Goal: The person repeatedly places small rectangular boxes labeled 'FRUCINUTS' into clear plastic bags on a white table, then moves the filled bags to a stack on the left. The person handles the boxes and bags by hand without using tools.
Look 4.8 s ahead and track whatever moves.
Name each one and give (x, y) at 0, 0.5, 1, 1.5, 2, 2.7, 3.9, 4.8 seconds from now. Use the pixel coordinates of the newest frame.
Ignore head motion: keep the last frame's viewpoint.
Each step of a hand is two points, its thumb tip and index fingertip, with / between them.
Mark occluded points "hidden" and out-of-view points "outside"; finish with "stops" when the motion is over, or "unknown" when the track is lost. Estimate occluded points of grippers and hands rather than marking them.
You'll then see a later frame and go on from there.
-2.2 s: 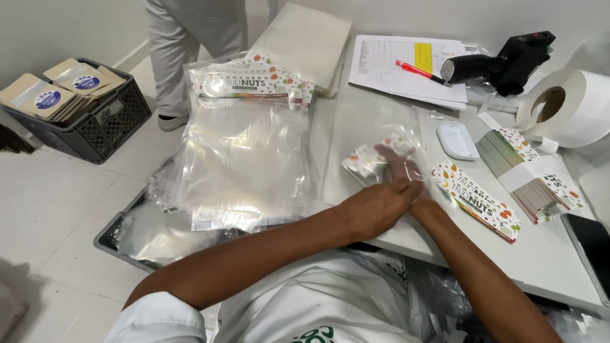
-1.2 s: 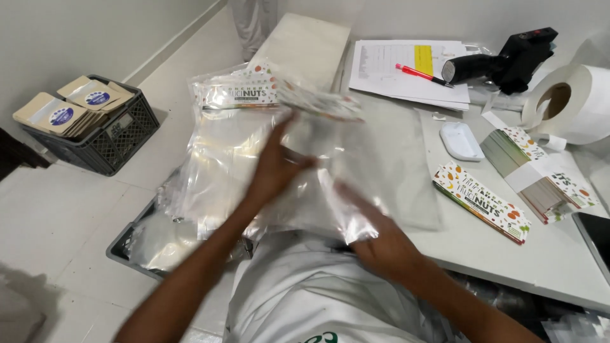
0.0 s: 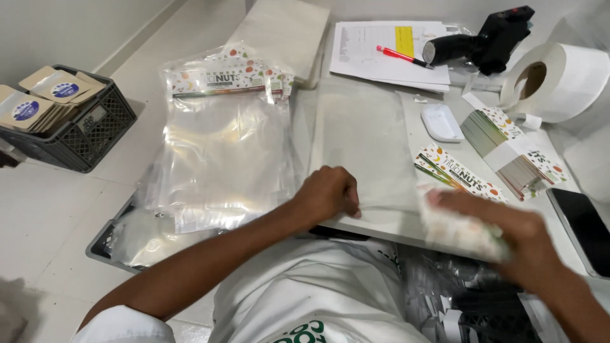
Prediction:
FRUCINUTS printed card: (462, 227) (390, 200) (346, 125) (342, 112) (231, 72) (218, 72) stops
clear plastic bag: (365, 151) (357, 146) (357, 160) (355, 166) (236, 142) (223, 137) stops
FRUCINUTS printed card: (462, 176) (462, 176) (462, 176) (462, 176) (462, 176) (456, 169) (382, 193) (365, 155)
left hand: (359, 216)/(352, 211) (377, 206)/(388, 186) (395, 215)/(409, 203) (370, 191)/(330, 144) (207, 146)/(183, 95) (334, 203)/(348, 195) (365, 184)/(375, 178) (376, 183)/(386, 173)
right hand: (454, 235)/(446, 202) (409, 214)/(385, 210) (350, 137)/(346, 125) (331, 149)/(353, 121) (422, 181)/(435, 161) (466, 191)/(465, 186) (394, 205)/(377, 192) (370, 172)/(359, 153)

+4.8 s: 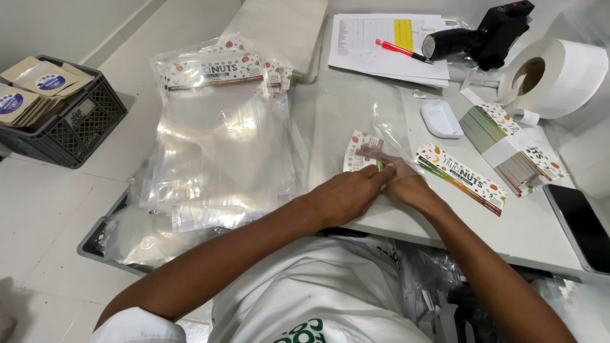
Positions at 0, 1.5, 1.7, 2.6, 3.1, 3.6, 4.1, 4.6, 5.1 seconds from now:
FRUCINUTS printed card: (367, 157) (215, 70) (212, 63) (202, 71) stops
clear plastic bag: (362, 148) (228, 145) stops
FRUCINUTS printed card: (461, 176) (461, 176) (461, 176) (475, 191) (413, 242) (399, 247) (372, 161) (353, 119) (358, 102)
clear plastic bag: hidden (364, 144) (364, 144) (367, 143) (371, 143) (363, 142) (363, 148) (364, 161) (375, 169)
left hand: (378, 186)/(388, 175) (205, 135)/(181, 85) (221, 130)/(183, 75) (380, 213)/(357, 206) (379, 215)/(364, 206) (376, 209)/(377, 190) (405, 211)/(415, 198) (406, 227)/(422, 208) (350, 146)/(324, 131)
right hand: (371, 173)/(359, 153) (434, 186)/(450, 163) (451, 211)/(469, 185) (489, 210)/(491, 202) (422, 236)/(411, 230) (407, 236)/(397, 227) (391, 166)/(382, 144) (353, 139)/(366, 129) (349, 150)/(365, 115)

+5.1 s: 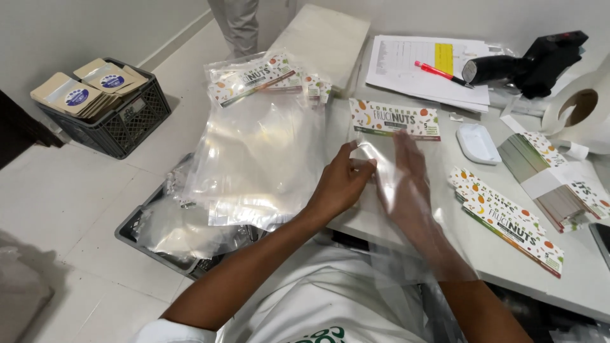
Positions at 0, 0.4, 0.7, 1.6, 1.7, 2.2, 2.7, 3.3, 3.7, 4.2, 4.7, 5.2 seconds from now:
FRUCINUTS printed card: (395, 119) (300, 71) (266, 82) (258, 79) (258, 79) (258, 79) (258, 79) (258, 79) (258, 79) (258, 79) hidden hidden
clear plastic bag: (405, 186) (293, 146) (276, 148) (261, 144) (261, 144) (261, 144) (261, 144) (261, 144) (261, 144) (261, 144) hidden hidden
FRUCINUTS printed card: (508, 224) (508, 224) (508, 224) (508, 224) (508, 224) (495, 209) (457, 243) (398, 158) (390, 137) (399, 112) (260, 73) (265, 77)
clear plastic bag: hidden (396, 163) (396, 163) (396, 163) (396, 163) (397, 165) (402, 156) (394, 161) (393, 168) (405, 179) (268, 146) (264, 147)
FRUCINUTS printed card: hidden hidden hidden hidden hidden hidden (507, 218) (507, 218) (507, 218) (507, 218) (507, 218) (518, 258)
left hand: (383, 160)/(357, 144) (265, 134)/(256, 95) (232, 128)/(216, 98) (391, 220)/(392, 173) (392, 225)/(393, 192) (376, 212)/(380, 216) (396, 206)/(384, 199) (418, 211)/(437, 193) (420, 225)/(440, 216) (405, 187)/(364, 142) (252, 143)/(226, 96) (363, 235)/(387, 211)
right hand: (380, 165)/(399, 132) (369, 244)/(365, 232) (356, 133)/(358, 123) (503, 227)/(512, 220) (496, 235)/(508, 221) (514, 242)/(517, 230) (432, 251)/(414, 238) (408, 171)/(402, 153) (375, 153)/(387, 148) (369, 156)/(393, 126) (466, 233)/(493, 203) (504, 295)/(500, 258)

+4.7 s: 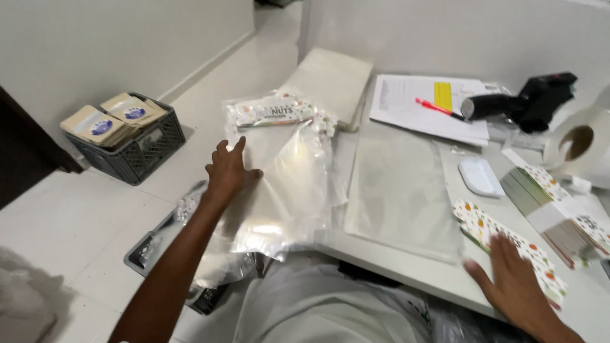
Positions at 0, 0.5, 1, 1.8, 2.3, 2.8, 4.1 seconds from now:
FRUCINUTS printed card: (513, 255) (520, 288) (531, 314) (430, 244) (396, 167) (392, 162) (302, 97)
clear plastic bag: (400, 195) (400, 195) (404, 202) (396, 191) (403, 206) (397, 198) (291, 165)
left hand: (262, 173)/(240, 131) (367, 264)/(390, 239) (397, 249)/(374, 244) (404, 246)/(417, 233) (414, 268)/(452, 236) (422, 248)/(433, 245) (275, 155)/(268, 109)
right hand: (470, 263)/(496, 234) (515, 329)/(507, 290) (539, 340)/(514, 297) (425, 252)/(404, 240) (420, 202)/(408, 172) (394, 192)/(396, 183) (477, 236)/(503, 213)

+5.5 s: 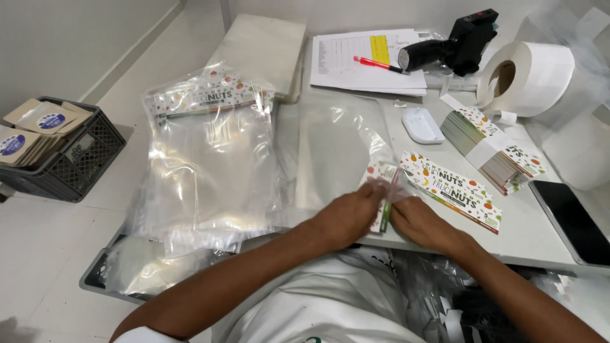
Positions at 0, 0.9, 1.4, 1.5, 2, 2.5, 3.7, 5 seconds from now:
FRUCINUTS printed card: (379, 197) (341, 125) (236, 84) (224, 88) (222, 98) stops
clear plastic bag: (345, 157) (350, 175) (235, 159) (228, 162) stops
FRUCINUTS printed card: (456, 195) (456, 195) (456, 195) (456, 195) (463, 238) (403, 260) (344, 129) (330, 110)
clear plastic bag: hidden hidden (351, 157) (351, 157) (351, 157) (352, 158) (356, 164) (345, 169)
left hand: (371, 209)/(379, 193) (386, 228)/(357, 185) (250, 158)/(211, 94) (217, 163)/(185, 107) (341, 228)/(347, 207) (365, 211)/(341, 211) (381, 214)/(398, 195) (344, 167)/(314, 132)
right hand: (383, 204)/(367, 196) (324, 158)/(341, 135) (361, 227)/(350, 210) (399, 211)/(403, 194) (474, 261)/(455, 231) (412, 265)/(399, 249) (352, 153)/(349, 141) (322, 164)/(331, 129)

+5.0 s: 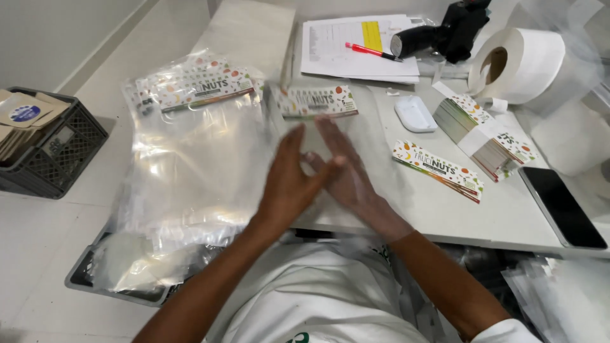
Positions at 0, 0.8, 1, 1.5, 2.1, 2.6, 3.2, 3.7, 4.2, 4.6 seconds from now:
FRUCINUTS printed card: (317, 101) (191, 86) stops
clear plastic bag: (334, 162) (202, 157) stops
FRUCINUTS printed card: (438, 169) (427, 159) (423, 155) (426, 160) (397, 231) (388, 237) (371, 224) (357, 157) (341, 128) (333, 116)
clear plastic bag: hidden (345, 144) (345, 144) (344, 146) (338, 143) (339, 145) (335, 142) (340, 147) (345, 155) (346, 169)
left hand: (332, 161)/(301, 125) (295, 161)/(280, 138) (346, 219)/(349, 195) (338, 201)/(338, 198) (350, 212)/(347, 193) (354, 211)/(349, 188) (354, 201)/(352, 185) (365, 194)/(375, 175) (379, 205)/(391, 175) (387, 206)/(358, 162)
right hand: (310, 157)/(318, 121) (426, 170)/(432, 165) (432, 168)/(435, 167) (438, 167)/(440, 167) (417, 238)/(397, 224) (410, 240)/(381, 239) (391, 224)/(366, 228) (361, 174)/(352, 158) (337, 140)/(344, 143) (317, 137)/(340, 116)

